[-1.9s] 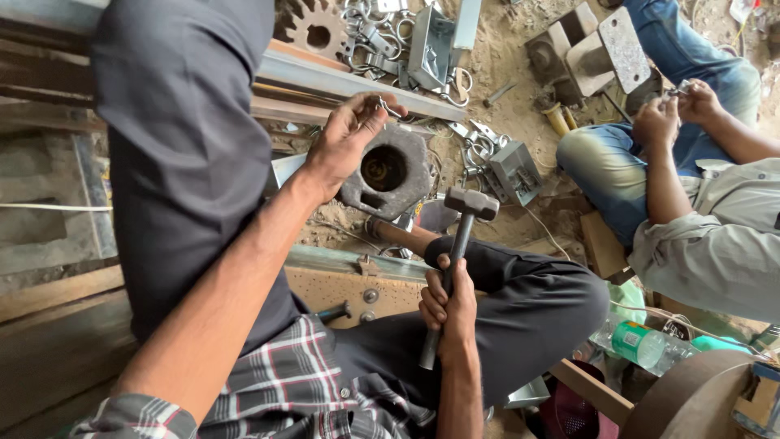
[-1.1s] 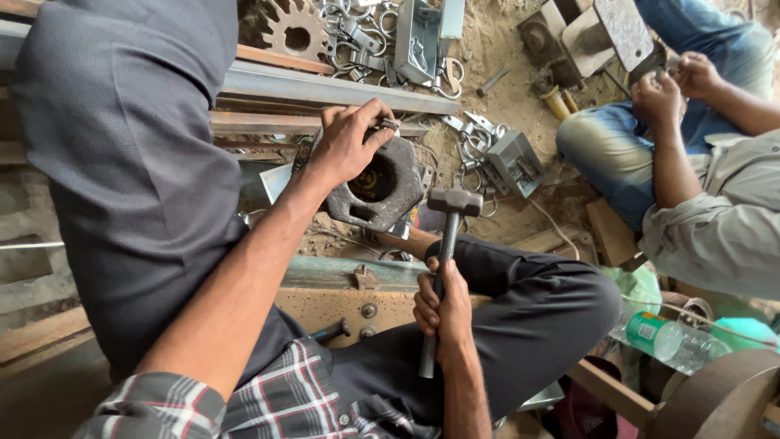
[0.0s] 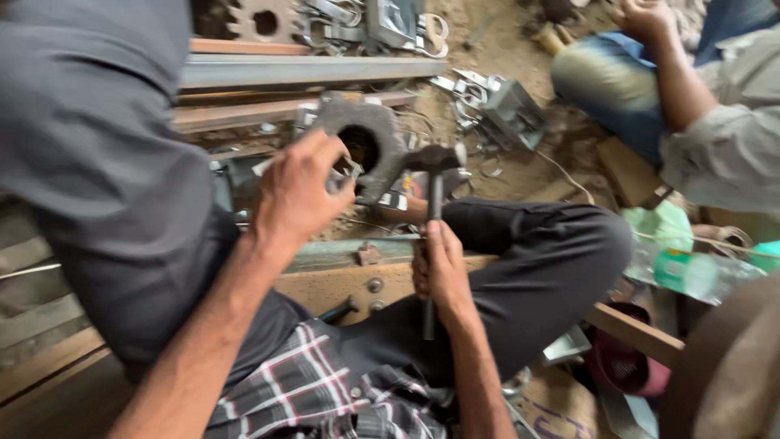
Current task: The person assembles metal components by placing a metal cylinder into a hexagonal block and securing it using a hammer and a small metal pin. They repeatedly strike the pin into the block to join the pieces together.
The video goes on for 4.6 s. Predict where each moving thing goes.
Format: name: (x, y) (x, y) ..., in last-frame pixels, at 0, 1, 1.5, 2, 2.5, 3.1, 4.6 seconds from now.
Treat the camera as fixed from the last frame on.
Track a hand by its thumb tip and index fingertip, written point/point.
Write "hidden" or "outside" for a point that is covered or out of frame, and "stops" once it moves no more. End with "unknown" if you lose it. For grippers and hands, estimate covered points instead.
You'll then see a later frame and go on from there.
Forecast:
small sledge hammer with metal handle: (434, 213) (438, 215) (440, 216) (435, 220) (377, 237) (352, 235) (427, 305)
dark round-headed metal punch pin: (339, 311) (347, 293) (326, 171) (352, 185) (331, 189) hidden (335, 182)
small curved shiny metal piece: (347, 169) (350, 186) hidden hidden hidden hidden hidden
left hand: (350, 183)/(339, 162) (340, 298)/(336, 283) (352, 181)/(333, 171) (366, 193)/(355, 175) (352, 200)/(344, 182) (344, 202)/(333, 186) (341, 195)/(339, 170)
right hand: (432, 223)/(418, 239) (438, 223)/(422, 235) (439, 224)/(422, 234) (440, 227)/(423, 246) (370, 266)/(387, 269) (360, 261)/(377, 252) (380, 309)/(400, 296)

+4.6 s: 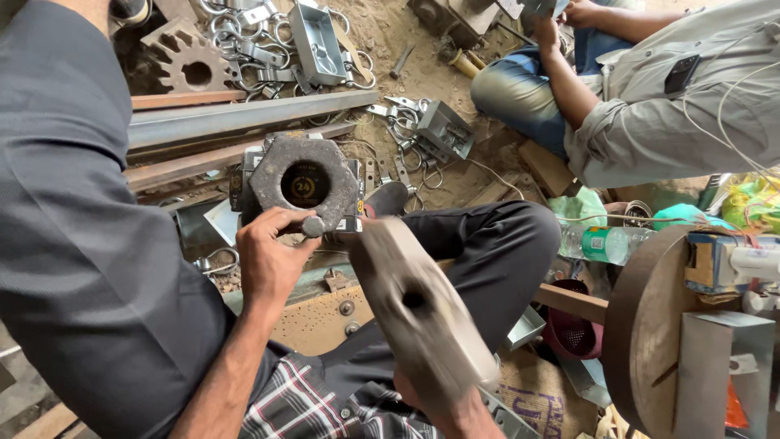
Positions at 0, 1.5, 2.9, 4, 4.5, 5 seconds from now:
small sledge hammer with metal handle: (420, 323) (451, 265) (342, 244) (330, 249) (320, 251) (318, 251)
dark round-headed metal punch pin: (308, 227) (302, 230) (286, 221) (281, 225) (277, 223) (273, 220)
left hand: (316, 237)/(310, 215) (317, 233)/(309, 217) (304, 223)/(296, 209) (303, 229)/(296, 210) (302, 223)/(302, 207) (295, 228)/(302, 209)
right hand: (380, 337)/(395, 320) (432, 291)/(409, 285) (338, 262)/(354, 262) (329, 270)/(346, 269) (314, 268)/(336, 268) (311, 268)/(335, 266)

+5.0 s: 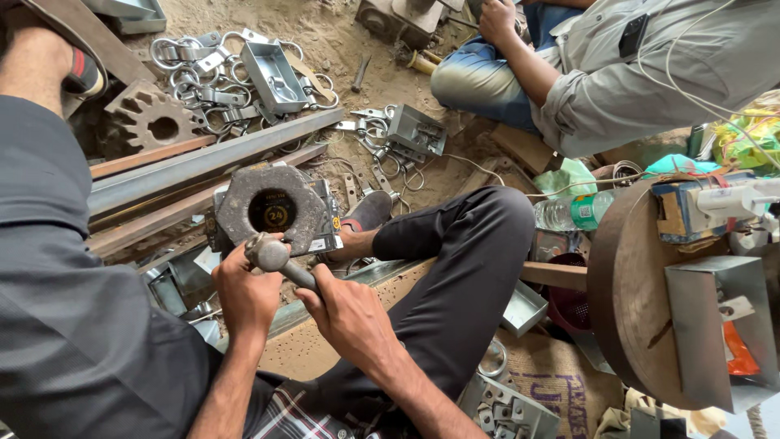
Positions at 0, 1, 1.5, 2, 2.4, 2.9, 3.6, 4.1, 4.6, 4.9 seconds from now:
small sledge hammer with metal handle: (301, 277) (304, 276) (302, 276) (329, 234) (331, 222) (327, 221) (322, 236) (334, 230) (330, 234) (328, 235)
dark round-headed metal punch pin: (253, 254) (258, 255) (253, 253) (272, 254) (274, 257) (276, 260) (269, 259) stops
right hand: (297, 295)/(321, 288) (298, 294)/(324, 287) (299, 296)/(322, 288) (332, 245)/(336, 249) (330, 234)/(348, 239) (329, 230)/(342, 231) (327, 245)/(339, 228) (328, 248)/(337, 235) stops

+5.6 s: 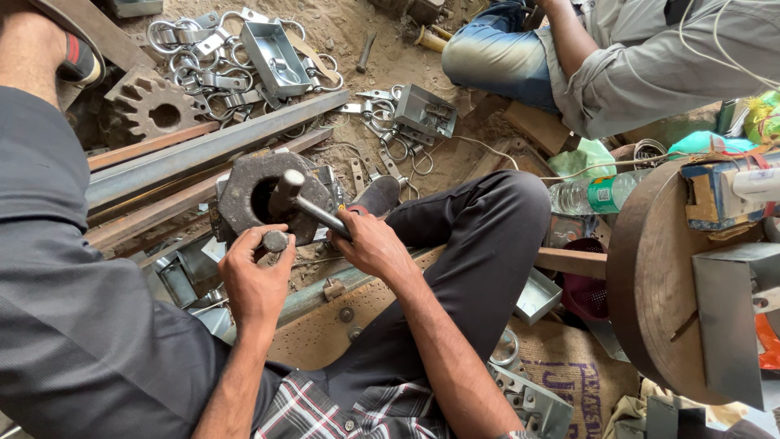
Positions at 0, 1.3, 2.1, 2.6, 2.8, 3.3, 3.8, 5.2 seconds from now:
right hand: (332, 235)/(341, 224) (323, 235)/(338, 195) (597, 210)/(475, 228) (528, 206)/(410, 200) (532, 189)/(404, 160) (569, 193)/(669, 144) (336, 189)/(347, 135) (315, 216)/(327, 169)

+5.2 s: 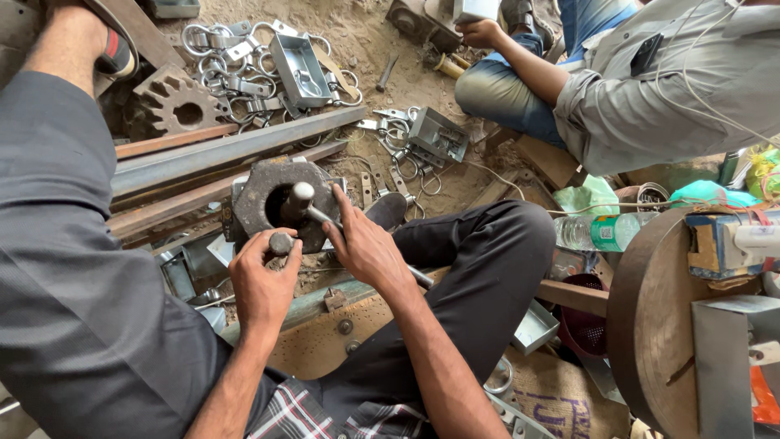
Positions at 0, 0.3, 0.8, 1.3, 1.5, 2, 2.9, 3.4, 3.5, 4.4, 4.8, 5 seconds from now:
right hand: (327, 226)/(342, 182) (388, 165)/(401, 131) (366, 175)/(303, 145) (323, 236)/(330, 190) (321, 235)/(331, 189) (318, 234)/(328, 188) (321, 234)/(331, 189) (338, 212)/(355, 172) (385, 171)/(405, 144) (315, 247)/(308, 205) (315, 258)/(312, 202) (318, 256)/(311, 202)

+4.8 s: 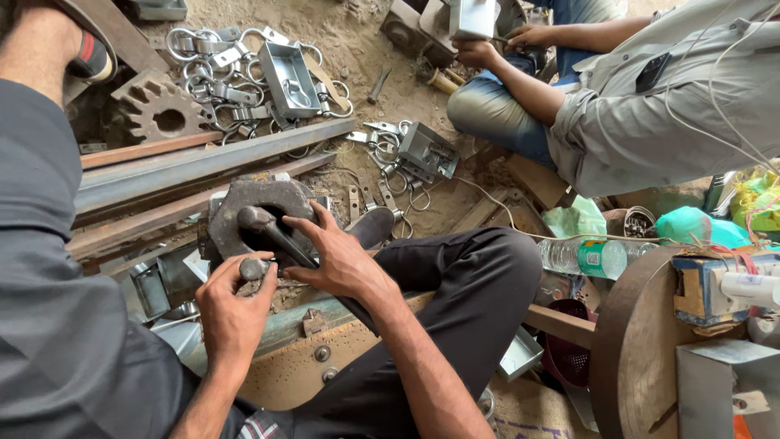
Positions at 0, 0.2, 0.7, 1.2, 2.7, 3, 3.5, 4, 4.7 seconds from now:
small sledge hammer with metal handle: (303, 260) (303, 255) (299, 255) (304, 243) (315, 295) (435, 261) (351, 281) (365, 250) (360, 248)
dark round-headed metal punch pin: (250, 271) (254, 271) (254, 271) (261, 266) (277, 286) (279, 280) (272, 290) (238, 315) (311, 403)
left hand: (272, 270)/(266, 259) (274, 268)/(268, 256) (273, 267)/(267, 256) (286, 262)/(272, 250) (297, 275)/(278, 254) (297, 274)/(279, 252) (290, 286)/(273, 270) (247, 298)/(225, 279) (276, 295)/(270, 254)
right hand: (288, 278)/(287, 218) (291, 276)/(285, 218) (289, 267)/(286, 210) (326, 265)/(307, 226) (332, 315)/(339, 299) (399, 314)/(398, 281) (347, 286)/(345, 311) (363, 240)/(354, 260) (361, 233)/(353, 258)

